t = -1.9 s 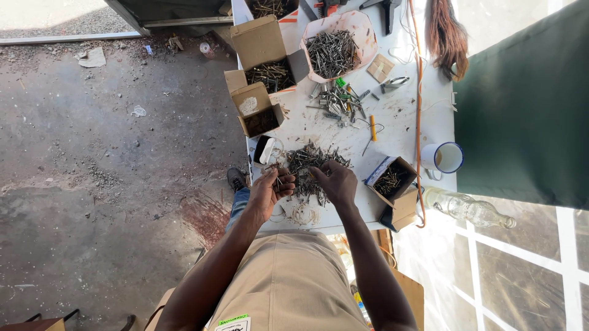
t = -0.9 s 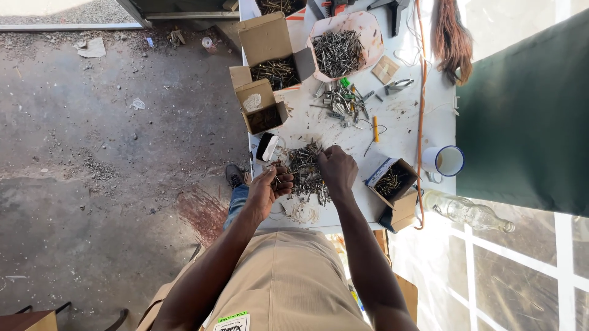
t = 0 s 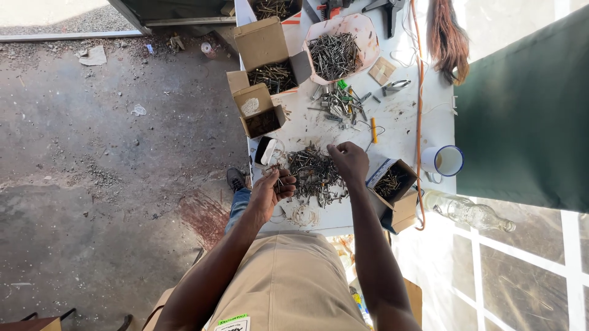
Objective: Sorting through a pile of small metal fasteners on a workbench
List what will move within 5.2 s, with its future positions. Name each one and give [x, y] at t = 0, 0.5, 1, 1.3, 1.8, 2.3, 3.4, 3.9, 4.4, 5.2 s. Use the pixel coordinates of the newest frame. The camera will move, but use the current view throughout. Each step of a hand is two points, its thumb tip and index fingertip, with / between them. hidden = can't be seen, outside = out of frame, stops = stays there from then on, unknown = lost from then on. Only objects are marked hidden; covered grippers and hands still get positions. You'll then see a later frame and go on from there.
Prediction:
handful of metal nails: [280, 182] [278, 182] [280, 182] [280, 186] [284, 183] hidden [291, 182] [293, 178] [291, 182] [292, 184]
left hand: [276, 170]/[288, 171] [273, 171]/[284, 171] [276, 170]/[288, 170] [276, 172]/[287, 173] [281, 170]/[294, 170] [278, 158]/[297, 162] [287, 162]/[312, 161] [282, 162]/[306, 160] [286, 160]/[310, 161] [285, 164]/[306, 166]
right hand: [327, 145]/[335, 154] [342, 148]/[344, 152] [330, 162]/[334, 161] [329, 164]/[330, 164] [332, 162]/[327, 167] [278, 173]/[275, 166] [301, 188]/[303, 187] [325, 173]/[327, 170] [294, 184]/[297, 179] [292, 201]/[293, 197]

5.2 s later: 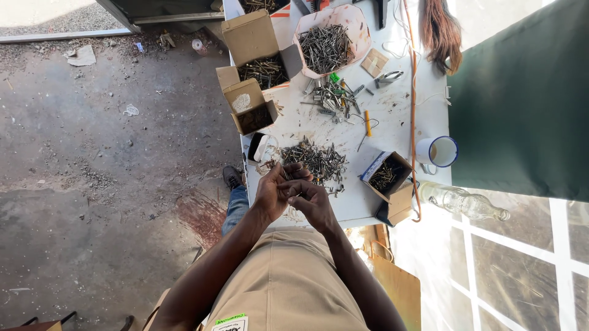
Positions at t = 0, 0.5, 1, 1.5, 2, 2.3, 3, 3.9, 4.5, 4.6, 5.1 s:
handful of metal nails: [286, 183] [275, 185] [274, 185] hidden hidden hidden hidden hidden hidden hidden hidden
left hand: [278, 163]/[300, 164] [270, 167]/[282, 174] [272, 168]/[282, 172] [308, 180]/[308, 183] [308, 180]/[308, 177] [305, 180]/[304, 180] [283, 172]/[286, 176] [281, 174]/[283, 177] [280, 175]/[282, 177] stops
right hand: [286, 200]/[286, 196] [339, 177]/[340, 171] [314, 186]/[317, 182] [309, 186]/[309, 182] [308, 184]/[306, 182] [305, 186]/[306, 184] [309, 168]/[310, 161] [326, 174]/[324, 168] [290, 187]/[297, 183] [292, 185]/[297, 181] [295, 181]/[299, 178]

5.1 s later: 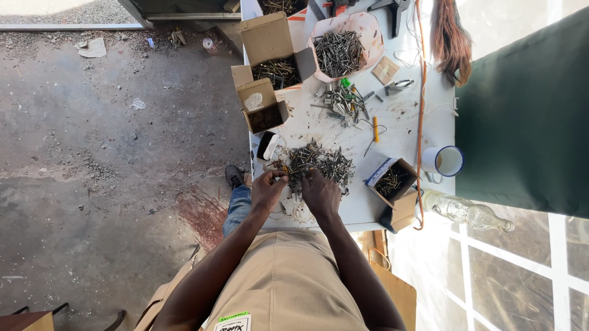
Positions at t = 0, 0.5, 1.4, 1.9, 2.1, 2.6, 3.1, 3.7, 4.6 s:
handful of metal nails: hidden hidden [269, 185] [268, 185] [266, 184] [278, 183] [287, 184] [261, 186] hidden
left hand: [285, 176]/[287, 173] [286, 177]/[289, 174] [268, 166]/[271, 179] [269, 169]/[274, 177] [266, 169]/[271, 177] [277, 169]/[287, 175] [285, 167]/[297, 172] [257, 170]/[270, 173] [275, 190]/[272, 188]
right hand: [303, 181]/[306, 178] [302, 179]/[307, 179] [301, 164]/[302, 158] [303, 158]/[304, 152] [302, 154]/[303, 152] [315, 162]/[313, 162] [306, 172]/[307, 169] [296, 158]/[300, 156] [285, 188]/[285, 183]

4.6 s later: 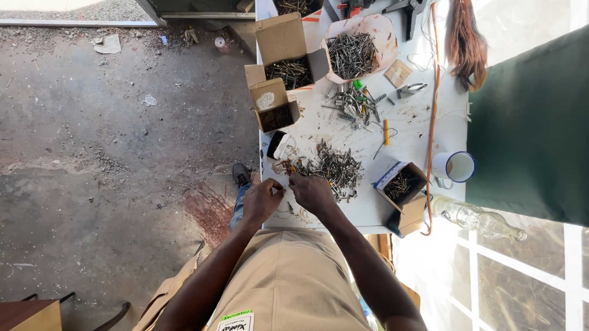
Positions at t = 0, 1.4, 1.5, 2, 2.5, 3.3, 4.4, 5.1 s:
left hand: [282, 189]/[279, 188] [297, 183]/[296, 186] [300, 181]/[296, 188] [281, 167]/[278, 180] [287, 177]/[287, 173] [292, 181]/[294, 173] [302, 188]/[300, 187] [297, 180]/[297, 187]
right hand: [292, 188]/[293, 183] [312, 190]/[311, 189] [300, 195]/[300, 192] [320, 180]/[317, 185] [318, 185]/[322, 181] [318, 189]/[323, 184] [317, 193]/[320, 191] [318, 195]/[321, 196]

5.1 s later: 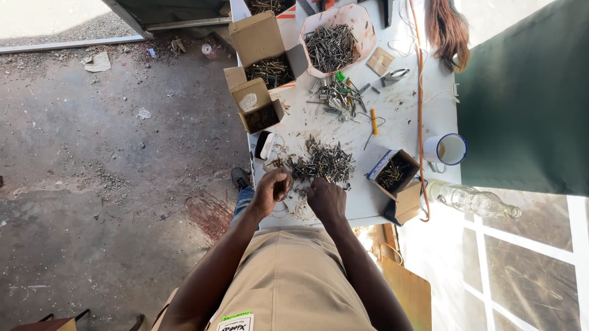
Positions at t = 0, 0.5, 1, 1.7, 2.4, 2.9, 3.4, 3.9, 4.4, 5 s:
handful of metal nails: [279, 188] hidden hidden hidden hidden hidden hidden [289, 185] [313, 115] hidden
left hand: [285, 177]/[286, 184] [289, 172]/[293, 186] [319, 185]/[313, 186] [313, 180]/[312, 182] [287, 171]/[283, 180] [309, 167]/[308, 161] [305, 169]/[302, 170] [277, 161]/[301, 170] [309, 89]/[321, 97] [347, 94]/[340, 95]
right hand: [309, 190]/[313, 190] [315, 187]/[317, 184] [327, 183]/[332, 183] [341, 184]/[344, 187] [329, 180]/[338, 170] [322, 184]/[326, 173] [319, 166]/[319, 161] [330, 167]/[333, 164] [371, 163]/[334, 152] [388, 167]/[344, 152]

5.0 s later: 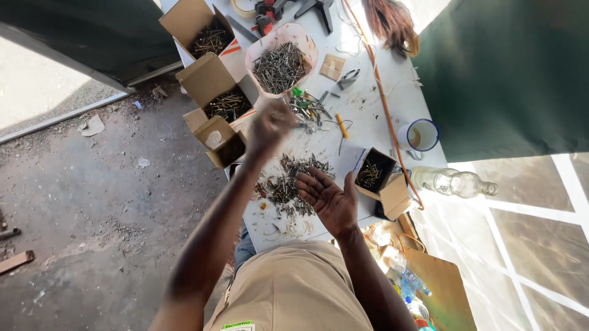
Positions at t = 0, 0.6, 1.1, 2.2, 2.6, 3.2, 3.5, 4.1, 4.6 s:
left hand: [293, 116]/[290, 117] [308, 193]/[303, 193] [291, 106]/[286, 105] [302, 185]/[300, 188] [292, 186]/[290, 185] [277, 194]/[280, 191] [274, 196]/[279, 195] [293, 193]/[292, 190] [284, 190]/[282, 190]
right hand: [354, 174]/[310, 169] [343, 176]/[306, 172] [332, 196]/[333, 195] [309, 191]/[311, 180] [305, 187]/[304, 183] [318, 186]/[316, 182] [303, 189]/[304, 184] [314, 190]/[317, 191] [308, 215]/[307, 208]

